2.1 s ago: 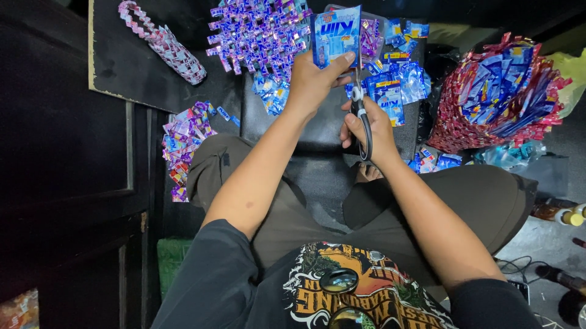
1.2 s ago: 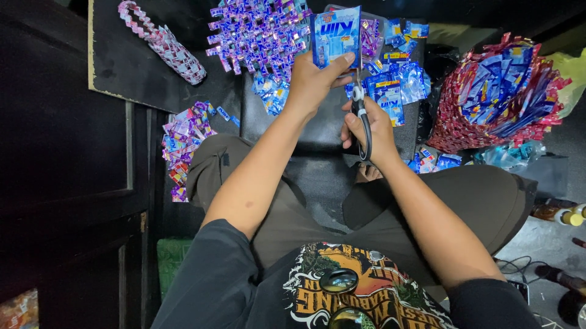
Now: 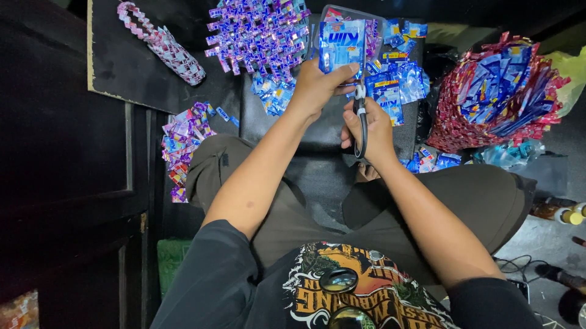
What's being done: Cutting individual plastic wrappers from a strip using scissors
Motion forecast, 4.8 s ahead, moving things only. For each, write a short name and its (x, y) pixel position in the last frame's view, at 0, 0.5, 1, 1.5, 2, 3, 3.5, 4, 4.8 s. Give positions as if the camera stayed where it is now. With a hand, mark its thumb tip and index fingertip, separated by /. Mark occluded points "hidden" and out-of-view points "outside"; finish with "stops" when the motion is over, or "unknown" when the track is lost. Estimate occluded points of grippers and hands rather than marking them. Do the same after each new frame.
black and white scissors: (360, 98) (365, 97) (365, 97) (364, 96) (366, 97) (427, 69) stops
blue plastic detergent wrapper: (342, 48) (348, 55) (346, 52) (348, 54) (351, 58) (372, 76) (367, 74) (374, 77) (361, 70)
left hand: (355, 67)/(352, 70) (360, 74)/(356, 77) (358, 70)/(352, 78) (358, 73)/(353, 79) (360, 75)/(355, 81) (373, 91)/(367, 68) (367, 89)/(357, 104) (381, 91)/(352, 116) (369, 78)/(367, 75)
right hand: (345, 110)/(346, 111) (350, 105)/(352, 108) (352, 108)/(350, 108) (349, 106)/(349, 107) (352, 103)/(350, 106) (387, 89)/(410, 72) (388, 84)/(409, 73) (384, 89)/(405, 70) (384, 87)/(405, 74)

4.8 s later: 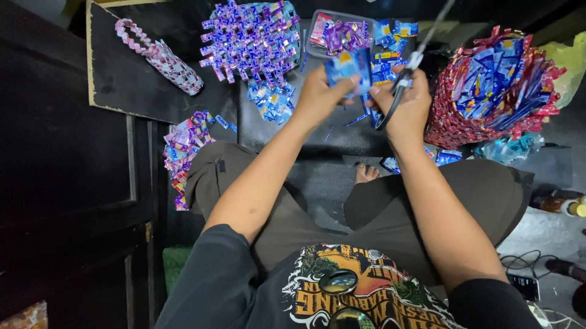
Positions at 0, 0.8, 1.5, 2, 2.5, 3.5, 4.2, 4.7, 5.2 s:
black and white scissors: (411, 67) (347, 98) (347, 99) (347, 98) (346, 98) (356, 92) (370, 82) (399, 71) (426, 58)
blue plastic detergent wrapper: (349, 71) (320, 43) (322, 44) (323, 44) (323, 46) (336, 58) (341, 63) (349, 60) (362, 81)
left hand: (357, 79)/(356, 76) (330, 53)/(322, 39) (330, 54)/(322, 40) (330, 53)/(322, 39) (332, 56)/(324, 39) (344, 66)/(338, 49) (345, 73)/(342, 67) (349, 67)/(350, 70) (352, 91)/(356, 83)
right hand: (373, 87)/(393, 73) (337, 114)/(334, 109) (336, 114)/(335, 110) (333, 114)/(334, 112) (333, 114)/(335, 112) (342, 105)/(343, 105) (350, 94)/(355, 95) (379, 78)/(377, 82) (384, 76)/(406, 62)

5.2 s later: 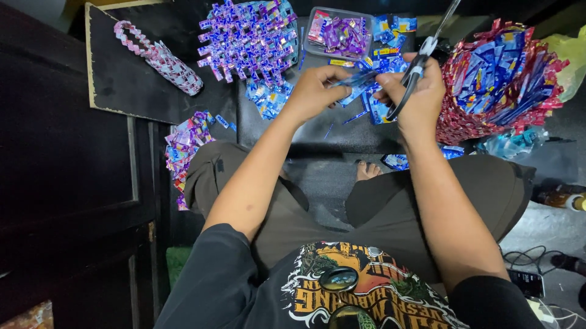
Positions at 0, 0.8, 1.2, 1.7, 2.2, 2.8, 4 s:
black and white scissors: (423, 55) (354, 91) (344, 95) (344, 95) (343, 96) (345, 95) (465, 50)
blue plastic detergent wrapper: (359, 79) (331, 39) (338, 48) (339, 47) (339, 47) (344, 60) (256, 92)
left hand: (350, 89)/(353, 81) (322, 51)/(308, 39) (329, 57)/(314, 49) (329, 57)/(315, 49) (329, 57)/(314, 48) (337, 70)/(328, 51) (289, 105)/(273, 92)
right hand: (381, 73)/(403, 59) (338, 109)/(342, 97) (332, 113)/(332, 105) (332, 113)/(332, 106) (330, 113)/(332, 109) (332, 111)/(334, 109) (439, 59)/(436, 59)

